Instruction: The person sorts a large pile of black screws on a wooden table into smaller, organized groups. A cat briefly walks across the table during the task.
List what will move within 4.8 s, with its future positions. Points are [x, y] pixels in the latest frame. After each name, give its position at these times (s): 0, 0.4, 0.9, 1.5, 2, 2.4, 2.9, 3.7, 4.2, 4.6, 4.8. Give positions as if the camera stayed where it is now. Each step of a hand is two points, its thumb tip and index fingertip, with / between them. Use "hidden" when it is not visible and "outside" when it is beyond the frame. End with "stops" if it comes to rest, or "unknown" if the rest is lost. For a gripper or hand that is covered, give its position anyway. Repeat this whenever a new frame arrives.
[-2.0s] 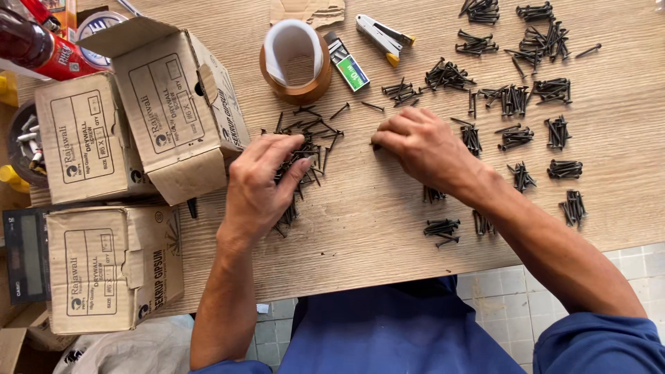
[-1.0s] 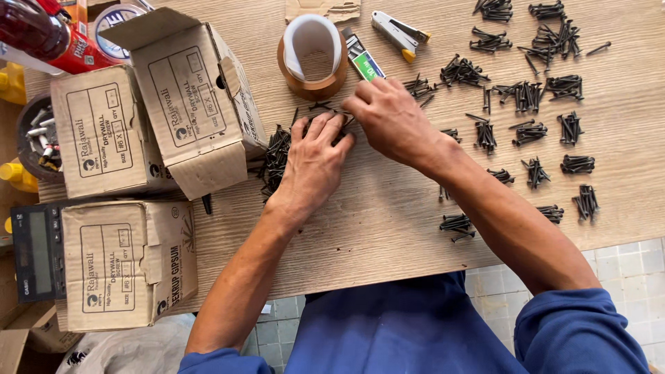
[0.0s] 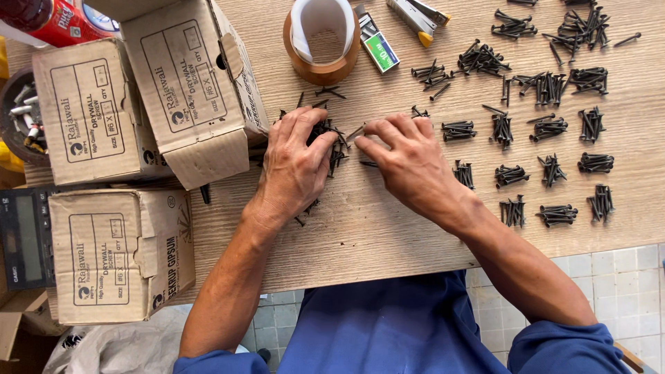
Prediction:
small bunch of black screws: hidden [374, 165] [367, 177] [382, 183] [388, 185] [395, 182] [395, 189] [393, 191] [397, 195] stops
black screw: hidden hidden hidden hidden [388, 113] [388, 113] [358, 106] [362, 125] [382, 153] stops
left hand: [330, 146]/[333, 140] [363, 170]/[355, 152] [364, 182]/[362, 164] [368, 185]/[369, 188] [378, 181]/[376, 183] [383, 182]/[383, 184] [381, 187]/[382, 191] [381, 191]/[381, 194] [386, 198]/[386, 199] [383, 196]/[382, 200] [380, 193]/[379, 203]
right hand: [378, 148]/[359, 142] [376, 143]/[377, 148] [377, 174]/[386, 174] [340, 133]/[350, 128] [394, 169]/[402, 168] [398, 135]/[404, 139] [381, 104]/[373, 108] [374, 128]/[385, 127] [393, 153]/[402, 150] [352, 126]/[349, 132] [350, 125]/[348, 126]

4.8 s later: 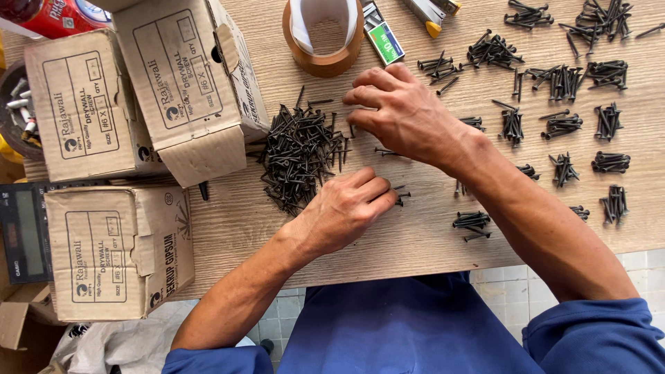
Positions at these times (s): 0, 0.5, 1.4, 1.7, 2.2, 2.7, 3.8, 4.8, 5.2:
small bunch of black screws: [399, 196] [398, 195] [395, 195] [392, 191] [401, 207] [434, 169] [430, 157] stops
left hand: [384, 193]/[382, 203] [384, 193]/[383, 200] [385, 200]/[377, 192] [373, 204]/[382, 177] [384, 207]/[391, 204] [411, 181]/[421, 167] [323, 170]/[323, 159] [368, 211]/[363, 196] [370, 202]/[366, 194]
right hand: [353, 121]/[351, 122] [352, 121]/[354, 116] [395, 160]/[399, 150] [389, 201]/[402, 189] [398, 217]/[397, 203] [426, 177]/[436, 167] [361, 154]/[340, 148] [388, 195]/[384, 181] [387, 190]/[388, 194]

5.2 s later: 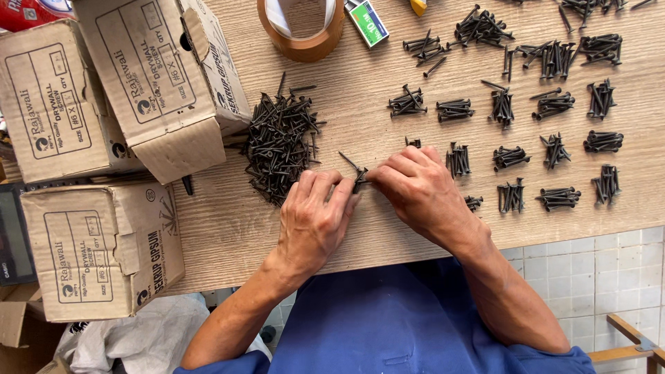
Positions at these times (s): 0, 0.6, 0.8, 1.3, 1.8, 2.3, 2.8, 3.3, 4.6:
small bunch of black screws: [359, 180] [358, 185] [358, 186] [360, 182] [362, 191] [363, 192] [364, 193] [363, 194] hidden
left hand: [356, 192]/[352, 184] [340, 192]/[340, 194] [340, 200]/[341, 195] [352, 196]/[357, 191] [357, 204]/[355, 205] [355, 202]/[354, 203] [358, 202]/[356, 201] [360, 204]/[353, 206] [374, 207]/[378, 209]
right hand: [373, 179]/[375, 183] [375, 182]/[376, 188] [376, 178]/[373, 176] [390, 185]/[379, 171] [375, 189]/[368, 173] [363, 154]/[363, 160] [366, 154]/[366, 161] [366, 153]/[368, 162] [343, 144]/[354, 141]

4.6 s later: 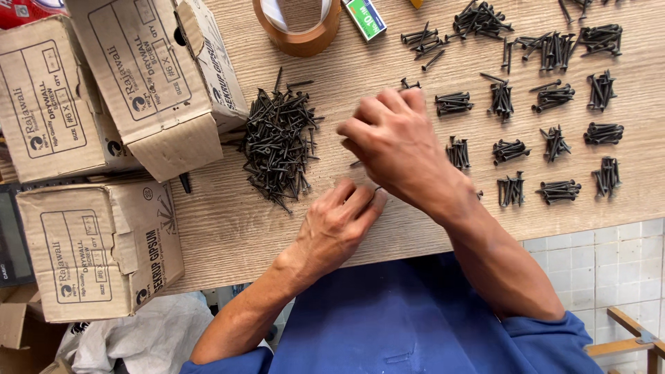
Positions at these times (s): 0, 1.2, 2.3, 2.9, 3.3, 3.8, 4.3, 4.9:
small bunch of black screws: hidden [371, 196] [357, 198] [357, 198] [357, 198] [357, 198] [361, 188] [362, 200]
black screw: [356, 163] [356, 163] [369, 172] [367, 176] [366, 176] [362, 176] hidden hidden
left hand: [373, 202]/[377, 203] [363, 199]/[366, 193] [344, 157]/[347, 152] [345, 156]/[346, 161] [340, 153]/[341, 160] [352, 155]/[354, 158] [346, 209]/[358, 175] [357, 213]/[356, 195]
right hand: [341, 139]/[352, 136] [354, 125]/[345, 118] [381, 161]/[387, 163] [381, 174]/[388, 174] [380, 173]/[386, 172] [378, 171]/[385, 173] [366, 217]/[366, 163] [374, 206]/[372, 195]

